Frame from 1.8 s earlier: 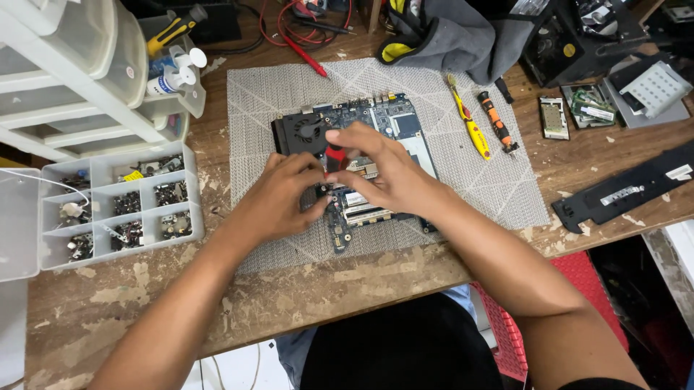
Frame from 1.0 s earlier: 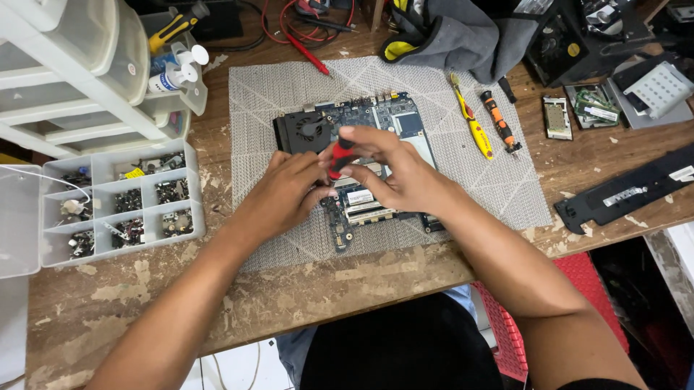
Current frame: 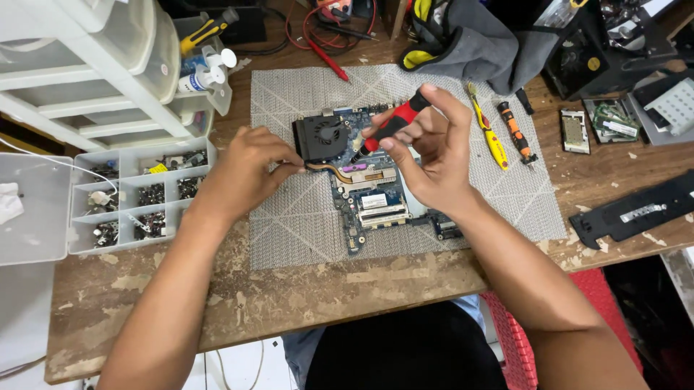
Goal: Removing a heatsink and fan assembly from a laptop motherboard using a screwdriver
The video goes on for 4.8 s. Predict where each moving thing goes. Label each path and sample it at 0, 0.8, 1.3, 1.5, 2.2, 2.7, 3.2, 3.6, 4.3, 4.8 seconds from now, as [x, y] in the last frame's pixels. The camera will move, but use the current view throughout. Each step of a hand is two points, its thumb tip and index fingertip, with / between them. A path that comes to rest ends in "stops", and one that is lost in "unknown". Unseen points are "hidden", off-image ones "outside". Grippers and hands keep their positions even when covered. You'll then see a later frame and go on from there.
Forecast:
red and black screwdriver: [390, 126] [385, 129] [387, 128] [388, 128] [398, 141] [395, 143] [397, 139] [393, 143] [385, 154] [397, 146]
left hand: [303, 177]/[303, 169] [291, 179]/[300, 178] [282, 176]/[289, 173] [292, 179]/[295, 175] [343, 201]/[352, 180] [342, 195]/[354, 166] [340, 198]/[348, 175] [340, 196]/[346, 175] [354, 200]/[364, 187] [353, 200]/[360, 189]
right hand: [388, 143]/[424, 94] [384, 146]/[415, 97] [383, 147]/[414, 98] [382, 146]/[414, 100] [391, 161]/[409, 114] [388, 159]/[408, 117] [387, 159]/[410, 114] [384, 160]/[406, 116] [392, 168]/[390, 132] [393, 161]/[404, 119]

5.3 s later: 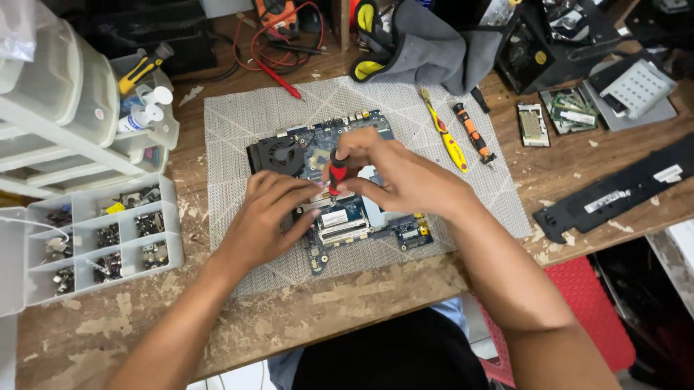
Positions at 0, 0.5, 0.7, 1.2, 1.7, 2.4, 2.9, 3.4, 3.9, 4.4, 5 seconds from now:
left hand: [316, 212]/[324, 192] [320, 207]/[323, 197] [322, 208]/[326, 196] [327, 212]/[332, 200] [328, 207]/[330, 200] [328, 209]/[329, 201] [331, 211]/[330, 201] [328, 209]/[330, 200] [329, 211]/[331, 202] [325, 209]/[331, 200] [325, 207]/[329, 199]
right hand: [343, 185]/[335, 154] [337, 188]/[330, 154] [333, 185]/[337, 153] [337, 188]/[330, 145] [341, 185]/[315, 138] [334, 191]/[308, 154] [332, 190]/[298, 142] [341, 187]/[304, 142] [331, 198]/[300, 154] stops

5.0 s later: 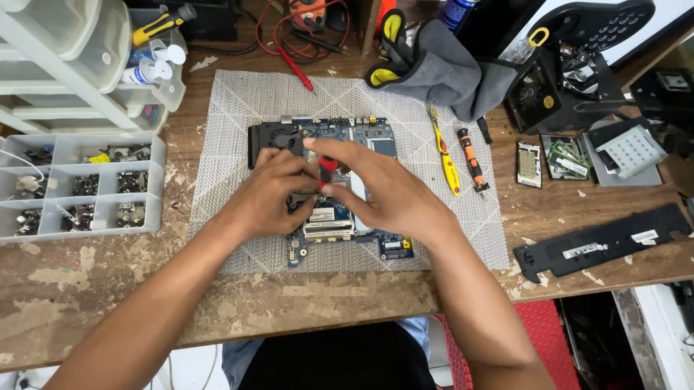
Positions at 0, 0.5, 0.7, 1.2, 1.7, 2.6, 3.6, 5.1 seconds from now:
red and black screwdriver: [327, 168] [324, 163] [325, 166] [322, 171] [320, 172] [353, 143] [339, 153] [335, 159]
left hand: [314, 201]/[320, 195] [319, 206]/[322, 193] [318, 208]/[317, 198] [319, 208]/[318, 200] [319, 202]/[318, 197] [274, 170]/[272, 166] [231, 179]/[235, 177] [213, 178]/[231, 173]
right hand: [326, 189]/[301, 141] [320, 184]/[304, 134] [331, 175]/[309, 122] [330, 185]/[296, 151] [325, 191]/[290, 155] [353, 153]/[377, 96] [342, 162]/[355, 109] [335, 169]/[349, 116]

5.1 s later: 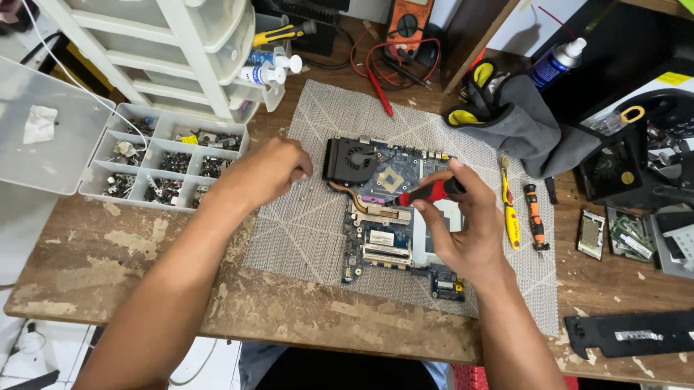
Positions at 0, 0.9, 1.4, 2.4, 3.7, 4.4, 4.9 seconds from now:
left hand: [289, 181]/[305, 179] [286, 185]/[302, 183] [284, 187]/[299, 185] [288, 189]/[303, 186] [305, 191]/[312, 194] stops

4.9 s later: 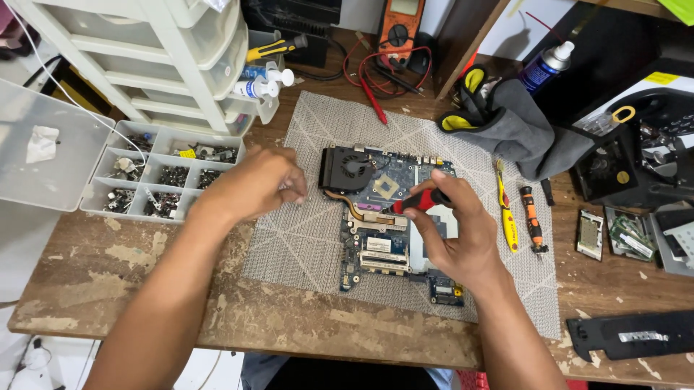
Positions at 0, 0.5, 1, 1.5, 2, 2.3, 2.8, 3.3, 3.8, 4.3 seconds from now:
left hand: [296, 203]/[308, 201] [296, 206]/[304, 204] [298, 201]/[308, 198] [293, 196]/[302, 188] [295, 199]/[301, 189] [290, 197]/[296, 187] [284, 204]/[292, 197] [283, 204]/[294, 196] [300, 209]/[310, 201] [306, 210]/[318, 202]

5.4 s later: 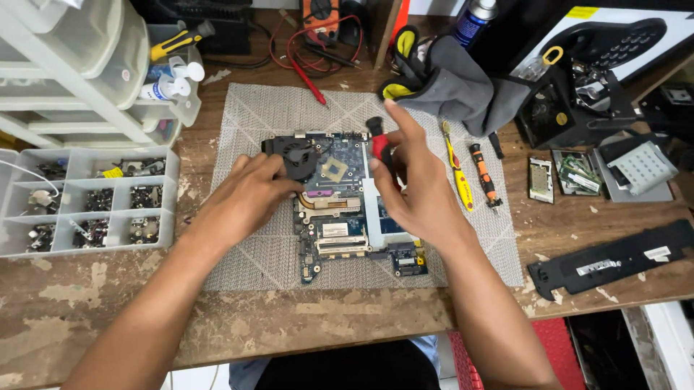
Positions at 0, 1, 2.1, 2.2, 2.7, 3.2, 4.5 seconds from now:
red and black screwdriver: [380, 146] [366, 174] [402, 156] [402, 155] [389, 161] [386, 175] [396, 182]
heatsink with copper heat pipe and black fins: [300, 197] [297, 184] [289, 160] [292, 164] [282, 188] [277, 179] [285, 223]
left hand: [285, 198]/[291, 197] [284, 178]/[289, 174] [268, 164]/[257, 186] [285, 168]/[279, 185] [325, 209]/[324, 166] [294, 180]/[319, 160] [315, 204]/[308, 184]
right hand: [378, 164]/[392, 102] [351, 189]/[347, 143] [366, 164]/[380, 121] [370, 163]/[384, 120] [352, 173]/[367, 129] [346, 181]/[362, 145] [346, 188]/[366, 141]

